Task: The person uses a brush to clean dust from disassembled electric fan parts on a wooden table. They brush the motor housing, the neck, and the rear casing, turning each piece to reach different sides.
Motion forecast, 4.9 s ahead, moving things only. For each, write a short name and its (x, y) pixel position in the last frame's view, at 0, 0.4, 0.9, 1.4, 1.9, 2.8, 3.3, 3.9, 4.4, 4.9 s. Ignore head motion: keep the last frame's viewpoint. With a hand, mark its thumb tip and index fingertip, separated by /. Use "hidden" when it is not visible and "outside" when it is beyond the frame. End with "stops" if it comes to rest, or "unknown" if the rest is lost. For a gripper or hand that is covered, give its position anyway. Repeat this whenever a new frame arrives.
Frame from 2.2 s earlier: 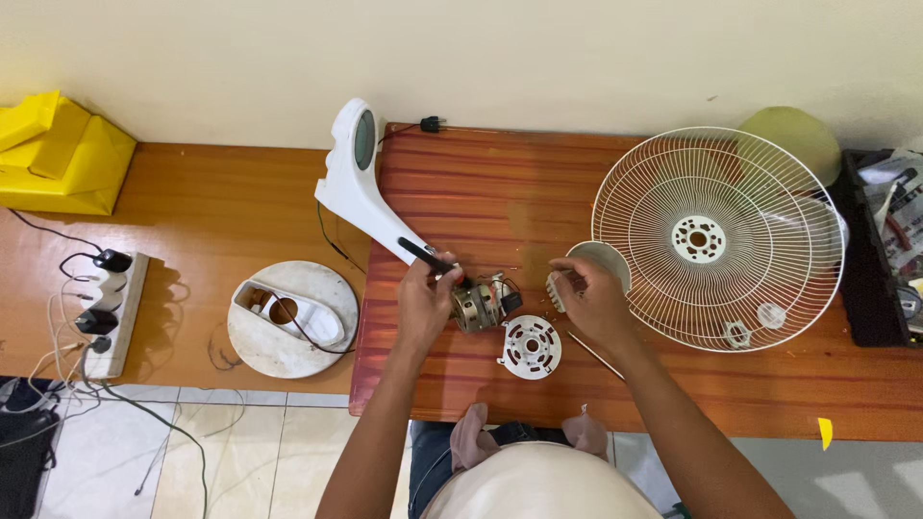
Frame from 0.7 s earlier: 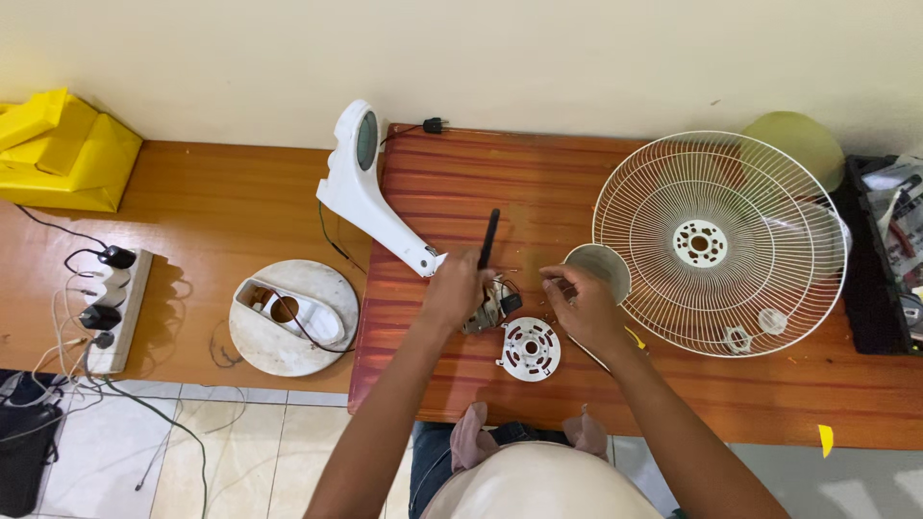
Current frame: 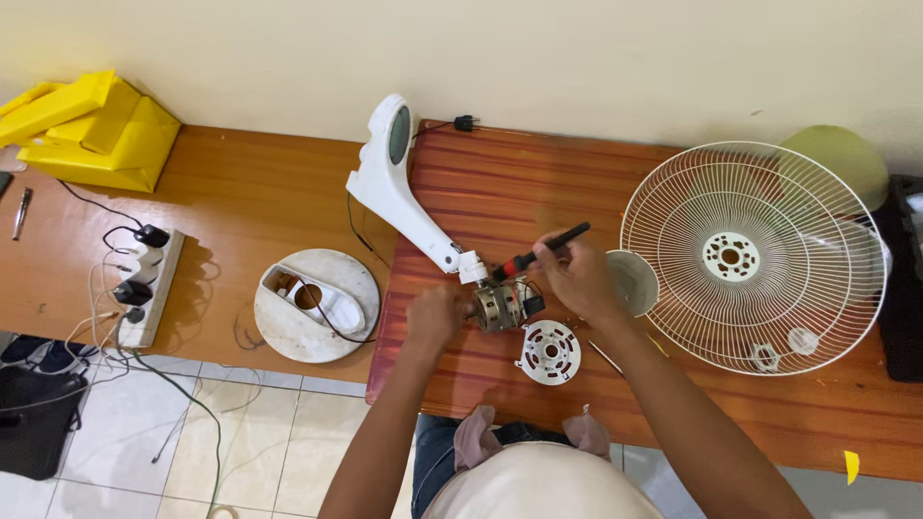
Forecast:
black brush with red band: (539, 251) (524, 254) (552, 245) (540, 251) (546, 248) (550, 250) (542, 257) (534, 256) (506, 267) (507, 249)
left hand: (469, 308)/(460, 306) (468, 321)/(446, 323) (463, 315)/(455, 319) (465, 317)/(446, 324) (462, 317)/(460, 316) stops
right hand: (540, 246)/(539, 246) (522, 252)/(524, 249) (548, 244)/(550, 240) (543, 249)/(541, 246) (542, 244)/(546, 245) (547, 240)/(553, 242) (534, 256)/(535, 254) (526, 259)/(531, 257) (505, 268)/(505, 264) (501, 249)/(505, 250)

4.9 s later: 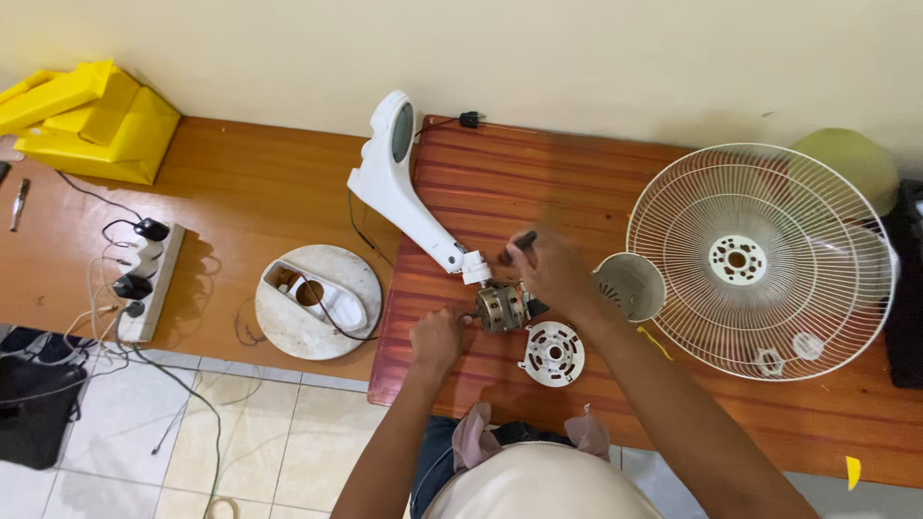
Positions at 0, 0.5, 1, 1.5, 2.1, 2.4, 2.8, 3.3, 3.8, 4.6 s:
black brush with red band: (515, 249) (477, 237) (485, 253) (502, 254) (501, 242) (531, 267) (557, 258) (562, 283) (578, 282) (589, 279)
white fan neck with motor: (420, 225) (416, 228) (407, 227) (407, 227) (407, 228) (408, 226) (405, 224) (397, 224) (393, 223) (400, 244)
left hand: (470, 316)/(462, 320) (467, 323)/(460, 329) (463, 325)/(454, 333) (464, 325)/(455, 334) (463, 325)/(456, 333) (463, 324)/(457, 330) (460, 324)/(456, 328) (474, 258)/(473, 276) (475, 266)/(466, 263) (505, 275)/(482, 262)
right hand: (510, 250)/(513, 251) (472, 238)/(477, 239) (479, 246)/(483, 250) (499, 249)/(501, 252) (494, 237)/(499, 238) (526, 261)/(531, 263) (557, 251)/(558, 252) (563, 277)/(563, 276) (575, 277)/(576, 275) (583, 281)/(582, 276)

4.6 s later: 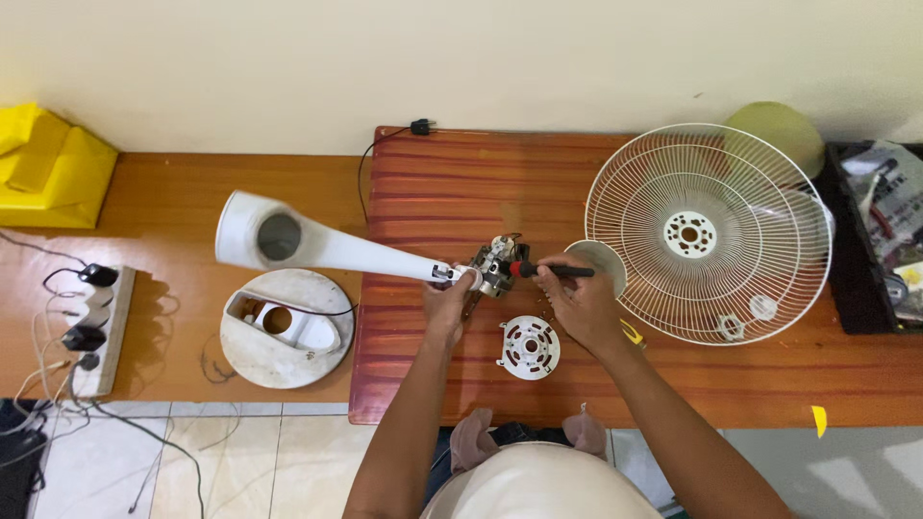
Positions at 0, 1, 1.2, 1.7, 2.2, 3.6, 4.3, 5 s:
black brush with red band: (547, 270) (531, 238) (538, 237) (583, 226) (544, 255) (553, 229) (537, 240) (544, 232)
white fan neck with motor: (363, 257) (366, 277) (369, 265) (388, 237) (394, 278) (377, 285) (374, 272) (395, 231)
left hand: (471, 275)/(447, 265) (489, 292)/(464, 274) (493, 293)/(469, 273) (498, 288)/(481, 261) (494, 290)/(475, 271) (484, 297)/(463, 273) (482, 293)/(463, 272) (486, 272)/(469, 250)
right hand: (541, 272)/(540, 267) (524, 240)/(522, 233) (531, 238)/(532, 230) (577, 225)/(578, 221) (542, 257)/(543, 249) (551, 229)/(549, 229) (531, 244)/(531, 234) (537, 230)/(541, 225)

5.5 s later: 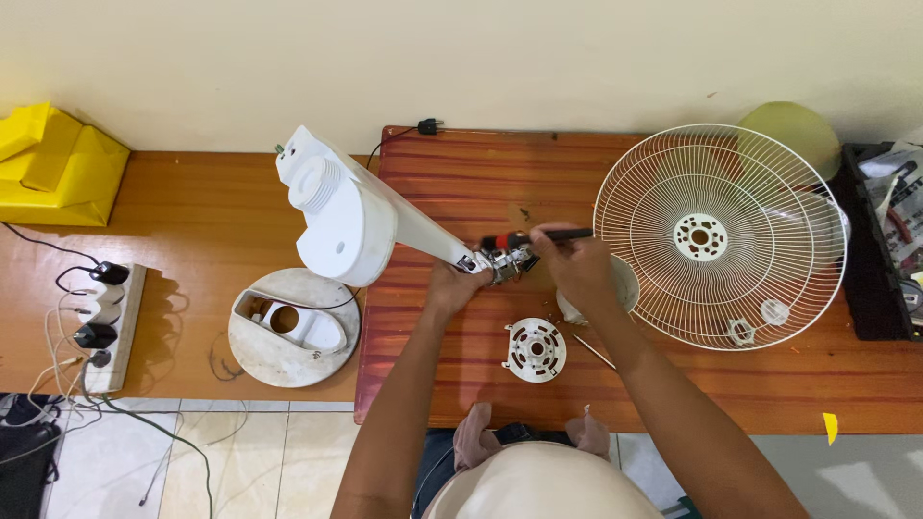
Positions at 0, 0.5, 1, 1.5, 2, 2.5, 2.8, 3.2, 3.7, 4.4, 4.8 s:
black brush with red band: (537, 238) (573, 233) (569, 236) (581, 233) (560, 250) (558, 253) (564, 242) (546, 248) (551, 240) (549, 244) (631, 239)
white fan neck with motor: (404, 228) (399, 224) (399, 226) (399, 222) (392, 224) (384, 223) (385, 219) (388, 212) (384, 214) (412, 200) (455, 191)
left hand: (490, 272)/(473, 251) (490, 271)/(477, 252) (490, 271)/(471, 251) (492, 268)/(473, 249) (490, 267)/(479, 250) (425, 225)/(399, 218) (427, 222)/(397, 215) (438, 212)/(374, 211) (437, 215)/(377, 214) (446, 225)/(409, 201) (497, 225)/(465, 199)
right hand: (536, 239)/(533, 236) (569, 234)/(572, 230) (567, 233)/(568, 228) (577, 229)/(580, 227) (557, 250)/(561, 242) (555, 257)/(557, 249) (562, 247)/(563, 236) (549, 251)/(549, 241) (551, 244)/(549, 236) (557, 246)/(552, 237) (647, 260)/(649, 238)

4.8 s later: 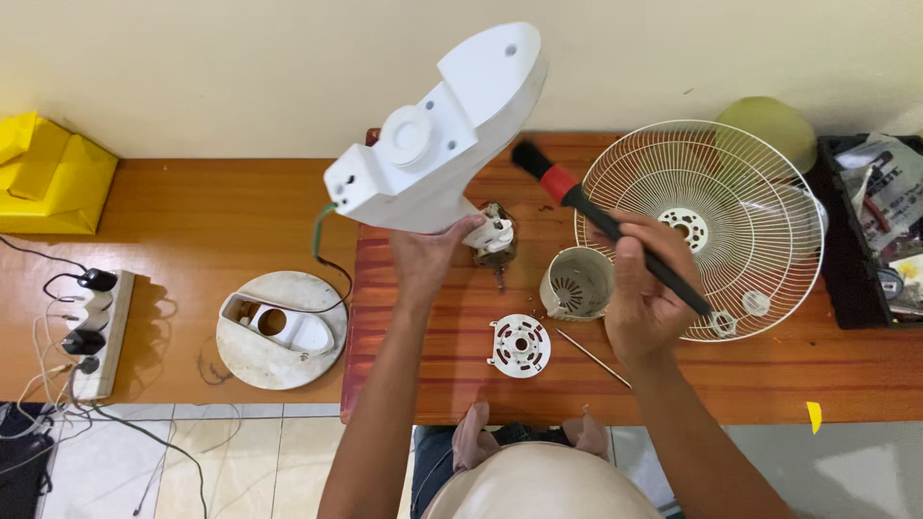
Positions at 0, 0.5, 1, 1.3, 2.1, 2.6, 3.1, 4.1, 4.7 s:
black brush with red band: (609, 226) (597, 216) (518, 236) (542, 220) (565, 219) (572, 204) (557, 217) (524, 223) (544, 209)
white fan neck with motor: (441, 187) (466, 158) (451, 163) (447, 165) (442, 174) (450, 182) (430, 181) (434, 176) (435, 172)
left hand: (483, 220)/(452, 195) (481, 169)/(405, 145) (472, 188)/(434, 171) (476, 197)/(433, 180) (475, 211)/(440, 195) (481, 218)/(455, 199) (465, 212)/(440, 194) (394, 199)/(382, 210) (394, 197)/(382, 209)
right hand: (624, 246)/(626, 225) (607, 246)/(605, 219) (531, 253)/(525, 238) (560, 226)/(547, 209) (586, 216)/(573, 208) (612, 206)/(592, 207) (583, 208)/(570, 211) (562, 218)/(539, 214) (584, 209)/(558, 204)

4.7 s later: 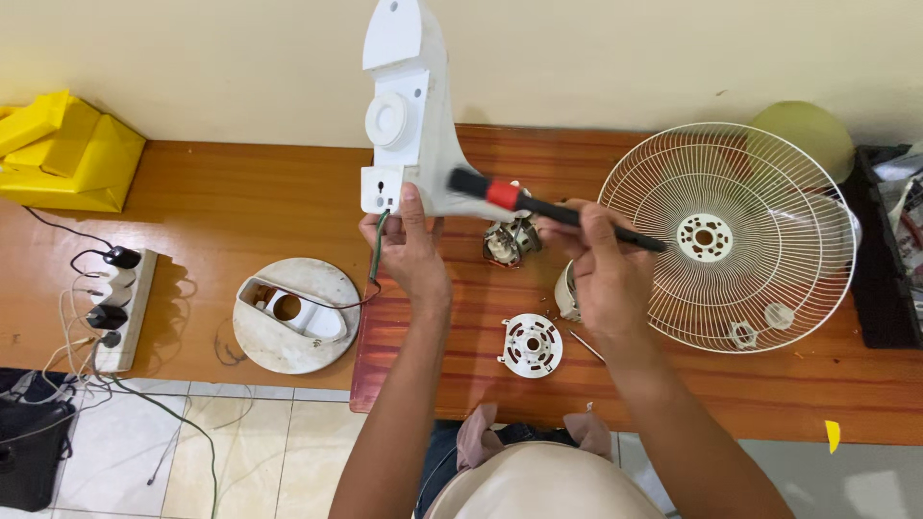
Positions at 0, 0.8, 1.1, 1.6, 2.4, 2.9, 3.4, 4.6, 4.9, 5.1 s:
black brush with red band: (555, 212) (575, 214) (590, 213) (571, 204) (537, 146) (535, 181) (536, 167) (522, 237) (520, 241) (509, 230)
white fan neck with motor: (446, 170) (447, 174) (444, 175) (443, 177) (442, 174) (441, 172) (438, 152) (379, 206) (375, 204) (385, 208)
left hand: (404, 194)/(392, 206) (404, 197)/(392, 205) (407, 197)/(394, 211) (407, 200)/(394, 211) (410, 205)/(394, 215) (412, 207)/(394, 215) (464, 200)/(364, 155) (311, 207)/(332, 211) (302, 210)/(317, 209) (335, 217)/(340, 217)
right hand: (596, 213)/(570, 207) (602, 211)/(589, 213) (608, 198)/(597, 201) (586, 184)/(573, 187) (572, 139)/(557, 139) (559, 171)/(546, 172) (571, 161)/(548, 160) (538, 230)/(531, 232) (538, 237)/(530, 238) (529, 227)/(520, 228)

